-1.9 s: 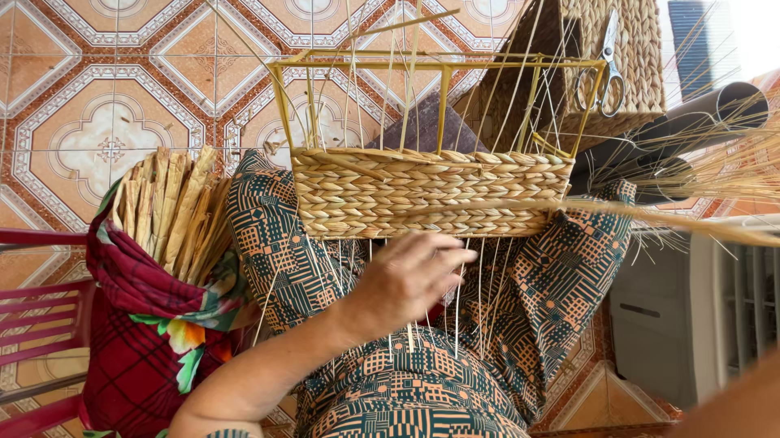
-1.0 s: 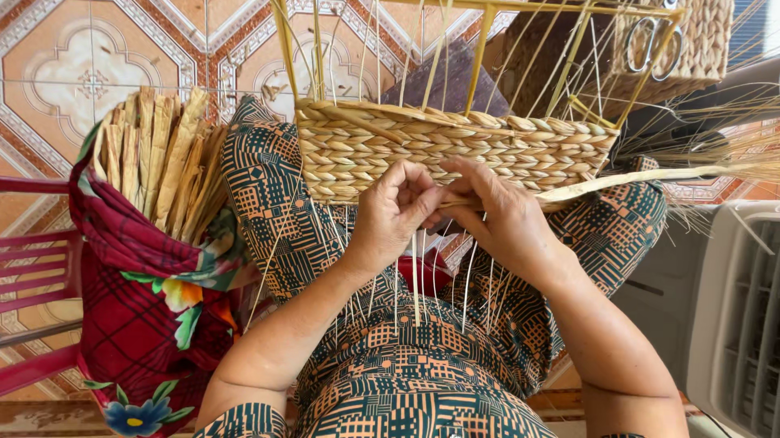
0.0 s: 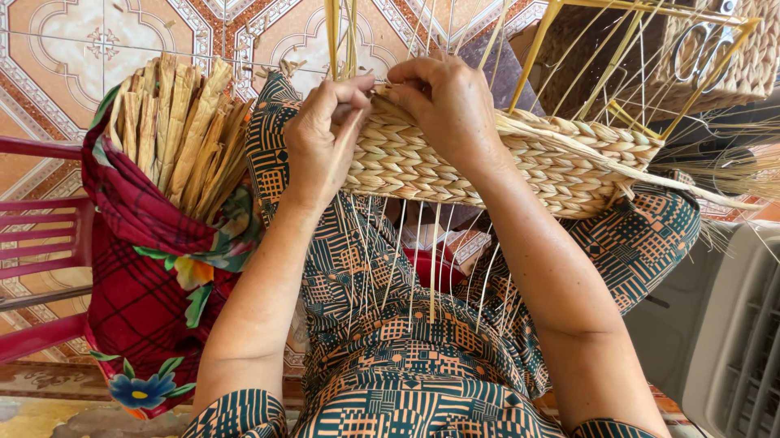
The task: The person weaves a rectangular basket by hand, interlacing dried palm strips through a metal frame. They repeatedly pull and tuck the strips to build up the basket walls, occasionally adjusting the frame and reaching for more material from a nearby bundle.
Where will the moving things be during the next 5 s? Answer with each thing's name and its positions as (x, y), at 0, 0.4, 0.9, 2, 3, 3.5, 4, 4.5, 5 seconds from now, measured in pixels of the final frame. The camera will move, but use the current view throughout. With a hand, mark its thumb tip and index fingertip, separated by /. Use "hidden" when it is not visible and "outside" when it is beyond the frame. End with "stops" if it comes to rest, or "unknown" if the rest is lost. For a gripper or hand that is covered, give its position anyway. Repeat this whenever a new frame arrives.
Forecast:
long dried palm strip: (573, 148) (572, 145) (586, 153) (584, 193) (587, 197) (607, 95) (513, 19) (612, 182) (586, 181)
short dried palm strip: (388, 100) (401, 133) (491, 51) (409, 69) (429, 90) (422, 104) (468, 160) (445, 172) (417, 118)
left hand: (368, 106)/(363, 98) (369, 126)/(372, 72) (381, 68)/(370, 64) (386, 81)/(384, 82) (403, 67)/(398, 58) (417, 85)/(408, 77) (408, 77)/(407, 72) (427, 84)/(434, 90) (416, 75)/(415, 63)
right hand: (394, 90)/(400, 75) (384, 93)/(391, 86) (411, 132)/(434, 120) (400, 93)/(399, 88) (450, 150)/(467, 140) (439, 123)/(436, 112) (491, 74)/(483, 72) (485, 122)/(503, 104) (420, 149)/(437, 126)

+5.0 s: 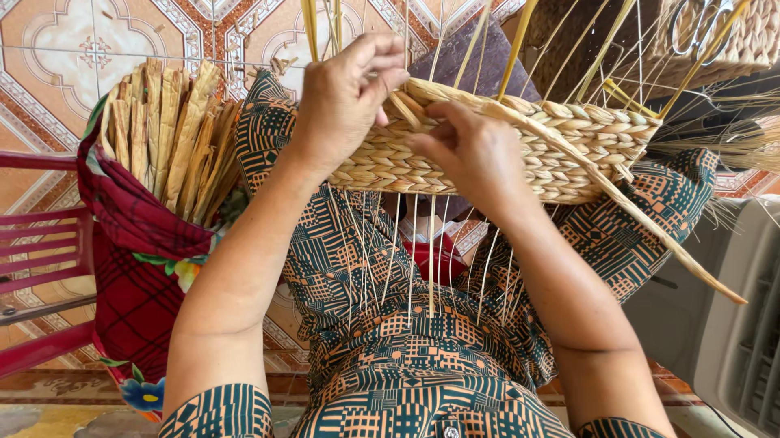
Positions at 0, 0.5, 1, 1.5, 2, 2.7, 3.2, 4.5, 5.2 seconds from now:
woven rectangular basket on metal frame: (484, 134) (481, 133) (482, 133) (482, 135) (478, 134) (485, 128) (505, 114) (476, 131) (476, 135)
long dried palm strip: (585, 164) (613, 164) (587, 185) (593, 195) (594, 191) (594, 191) (563, 169) (525, 171) (525, 171)
long dried palm strip: hidden hidden hidden hidden hidden hidden (213, 78) (542, 213) (605, 187)
short dried palm strip: (409, 109) (433, 80) (481, 34) (460, 102) (466, 103) (478, 103) (504, 120) stops
left hand: (405, 65)/(404, 53) (433, 81)/(422, 81) (417, 78)/(415, 70) (443, 80)/(445, 77) (431, 63)/(441, 52) (366, 88)/(363, 67) (216, 95)/(208, 86) (466, 240)/(465, 225) (411, 93)/(408, 74)
right hand: (414, 141)/(431, 116) (460, 88)/(461, 83) (474, 63)/(465, 71) (481, 98)/(492, 92) (482, 111)/(508, 120) (517, 110)/(528, 116) (598, 163)/(594, 161) (778, 163)/(741, 172) unknown

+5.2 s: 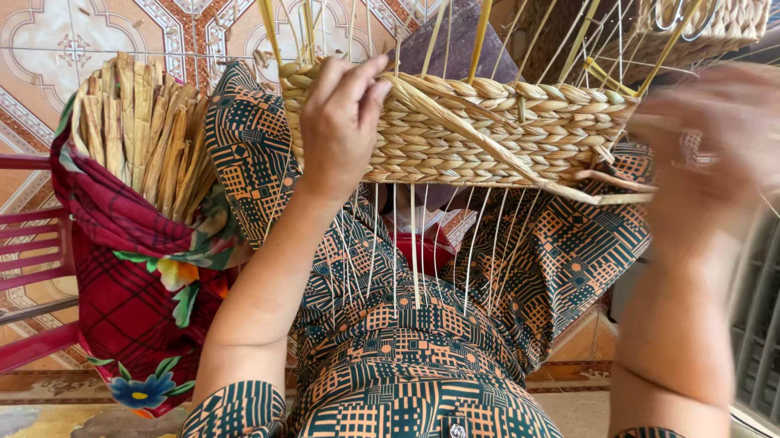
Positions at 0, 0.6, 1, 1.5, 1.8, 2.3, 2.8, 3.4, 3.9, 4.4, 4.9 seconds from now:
long dried palm strip: (512, 161) (608, 238) (489, 199) (402, 102) (438, 104) (554, 53) (561, 43) (636, 149) (606, 135) (627, 136) (607, 192)
long dried palm strip: (594, 171) (681, 129) (683, 128) (679, 143) (673, 160) (674, 169) (624, 230) (569, 221) (541, 266) (592, 140) (609, 131)
left hand: (391, 80)/(387, 60) (394, 92)/(392, 80) (394, 101)/(392, 90) (399, 70)/(390, 63) (405, 71)/(407, 63) (405, 70)/(397, 62) (418, 63)/(415, 66) (420, 40)/(422, 39) (424, 77)/(435, 72) (427, 62)/(424, 49) (428, 58)/(428, 52)

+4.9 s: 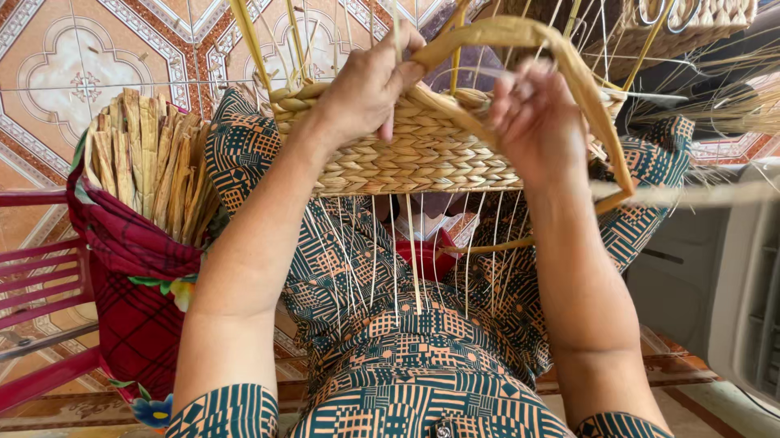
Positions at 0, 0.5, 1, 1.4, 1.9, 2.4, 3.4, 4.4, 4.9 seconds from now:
woven rectangular basket on metal frame: (445, 131) (443, 130) (443, 131) (442, 133) (445, 131) (443, 130) (438, 127) (441, 112) (441, 109)
long dried palm strip: (603, 190) (527, 202) (607, 271) (532, 98) (578, 46) (468, 16) (494, 68) (621, 133) (626, 121)
long dried palm strip: (603, 128) (545, 219) (596, 216) (582, 247) (509, 289) (513, 163) (560, 265) stops
left hand: (420, 69)/(419, 64) (436, 84)/(446, 78) (427, 85)/(419, 63) (460, 98)/(455, 82) (455, 110)/(443, 105) (446, 67)/(452, 69) (253, 92)/(251, 74) (283, 55)/(294, 57) (277, 51)/(299, 59)
right hand: (529, 64)/(519, 75) (471, 105)/(489, 83) (469, 151)/(487, 143) (557, 111)/(560, 94) (489, 53)/(495, 30) (477, 38)/(478, 9) (517, 104)/(508, 93) (647, 115)/(634, 107) (646, 82)/(611, 88)

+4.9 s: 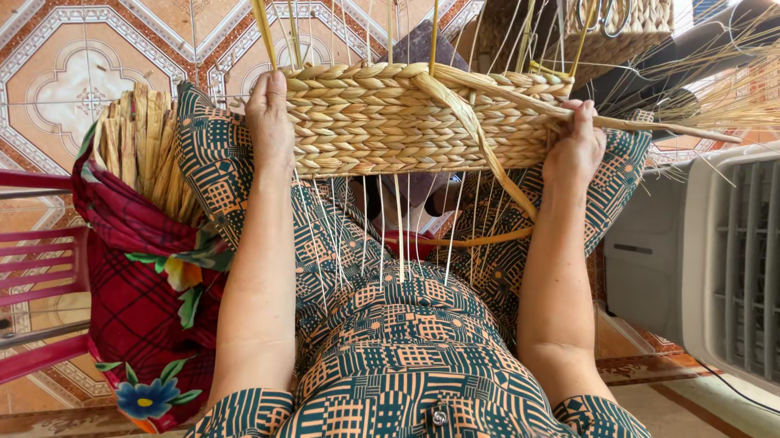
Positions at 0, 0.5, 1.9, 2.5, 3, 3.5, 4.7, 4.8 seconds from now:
woven rectangular basket on metal frame: (420, 109) (411, 136) stops
long dried palm strip: (585, 118) (569, 159) (589, 136) (593, 142) (597, 153) (499, 187) (501, 40) (510, 34)
long dried palm strip: (522, 201) (522, 201) (522, 182) (552, 49) (573, 82) (496, 105) (559, 120) (564, 128)
left hand: (273, 58)/(293, 68) (264, 81)/(283, 87) (423, 111)/(438, 106) (437, 94)/(434, 89) (433, 97)/(441, 82) (443, 96)/(443, 100) (445, 88)/(444, 86) (448, 87)/(447, 87)
right hand: (598, 84)/(569, 90) (585, 137)/(563, 142) (470, 110)/(468, 98) unknown

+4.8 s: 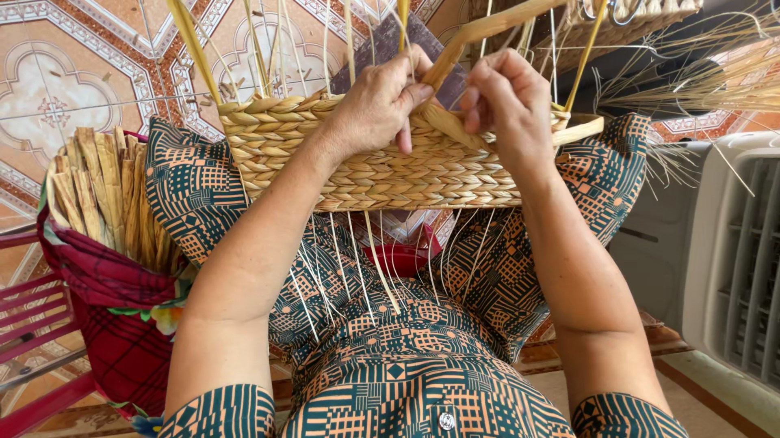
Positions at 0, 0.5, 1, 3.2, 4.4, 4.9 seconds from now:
long dried palm strip: (500, 21) (555, 72) (627, 158) (561, 149) (537, 142) (502, 50)
long dried palm strip: (561, 136) (474, 143) (484, 143) (589, 69) (590, 110) (476, 113)
left hand: (431, 87)/(430, 85) (435, 86)/(434, 96) (433, 72)/(439, 71) (448, 99)/(453, 92) (459, 84)/(454, 73) (465, 84)/(454, 86)
right hand: (477, 71)/(471, 84) (547, 66)/(517, 75) (506, 116)/(534, 110) unknown

